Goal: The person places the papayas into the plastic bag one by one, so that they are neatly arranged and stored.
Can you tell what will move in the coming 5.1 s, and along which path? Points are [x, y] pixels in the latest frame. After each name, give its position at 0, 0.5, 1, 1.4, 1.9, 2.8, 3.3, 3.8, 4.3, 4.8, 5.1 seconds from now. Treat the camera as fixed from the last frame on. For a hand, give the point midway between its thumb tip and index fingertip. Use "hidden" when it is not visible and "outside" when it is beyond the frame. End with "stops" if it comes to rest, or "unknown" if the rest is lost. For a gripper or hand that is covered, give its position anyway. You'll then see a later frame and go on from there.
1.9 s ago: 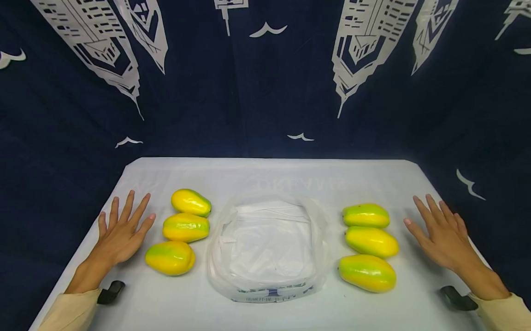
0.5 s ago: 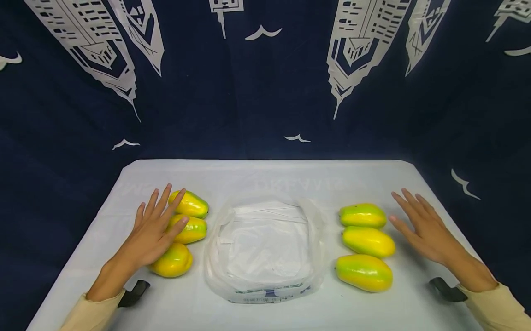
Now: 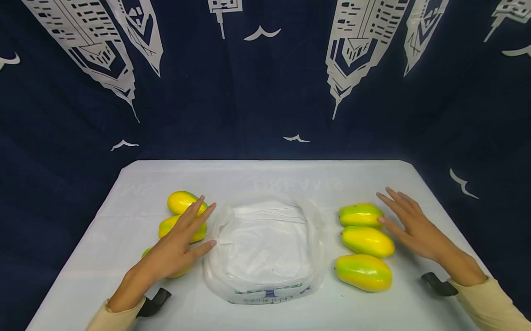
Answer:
yellow-green papaya: [362, 215] [362, 215] [362, 215] [361, 217] [360, 215] [358, 208] [350, 205] [323, 213] [300, 221] [273, 242] [263, 250]
left hand: [220, 223] [229, 238] stops
right hand: [385, 206] [370, 212] [367, 215] [367, 214] [366, 213] [365, 205] [356, 203] [331, 210] [307, 219] [279, 238] [267, 247]

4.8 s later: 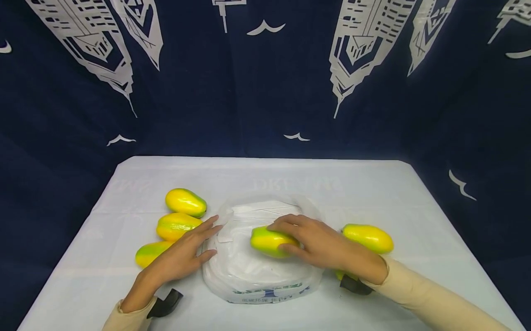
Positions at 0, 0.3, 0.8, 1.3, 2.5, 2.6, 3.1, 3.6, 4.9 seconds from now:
yellow-green papaya: [275, 242] [264, 250] [250, 262] [242, 265] stops
right hand: [280, 237] [268, 247] [254, 258] [249, 262] [248, 258] [250, 256] [267, 237] [297, 219] [350, 224]

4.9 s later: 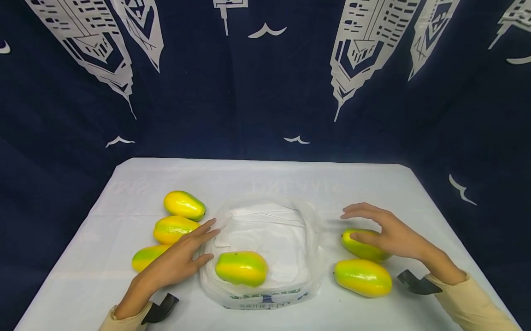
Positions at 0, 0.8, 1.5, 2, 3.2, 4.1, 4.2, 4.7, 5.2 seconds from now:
mostly yellow papaya: [365, 245] [365, 245] [370, 244] [367, 244] [350, 222] [314, 216] [309, 217] [284, 224] [266, 234]
right hand: [350, 228] [365, 237] [369, 241] [367, 239] [350, 219] [314, 216] [309, 216] [285, 223] [265, 233]

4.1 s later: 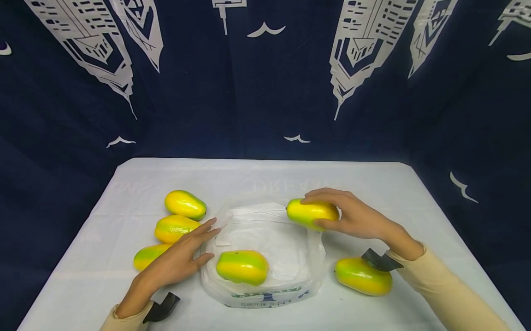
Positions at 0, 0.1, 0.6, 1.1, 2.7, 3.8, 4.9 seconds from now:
mostly yellow papaya: [313, 214] [309, 215] [284, 223] [266, 233] [246, 238] [237, 239] [239, 237]
right hand: [314, 214] [309, 215] [285, 222] [265, 232] [257, 238] [249, 238] [293, 222]

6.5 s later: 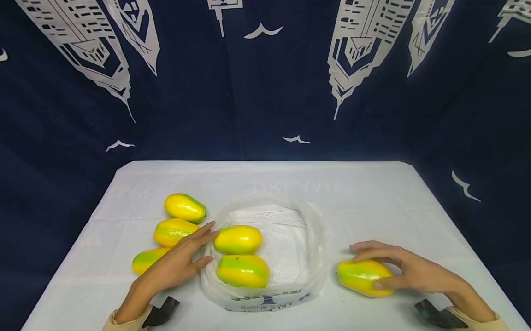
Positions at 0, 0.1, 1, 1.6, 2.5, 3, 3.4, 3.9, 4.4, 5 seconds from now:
yellow-green papaya: [366, 279] [366, 279] [366, 277] [369, 260] [342, 222] [317, 211] [300, 204] [276, 206] [264, 211] [259, 214]
right hand: [369, 273] [369, 273] [368, 274] [373, 257] [345, 219] [321, 208] [304, 203] [277, 205] [265, 210] [260, 213]

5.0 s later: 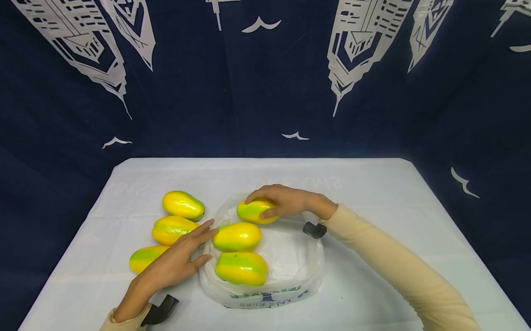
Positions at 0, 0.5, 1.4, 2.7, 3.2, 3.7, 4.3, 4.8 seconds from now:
yellow-green papaya: [258, 211] [251, 214] [241, 212] stops
right hand: [259, 210] [256, 213] [245, 211] [304, 188] [333, 202] [331, 216] [323, 216] [323, 218]

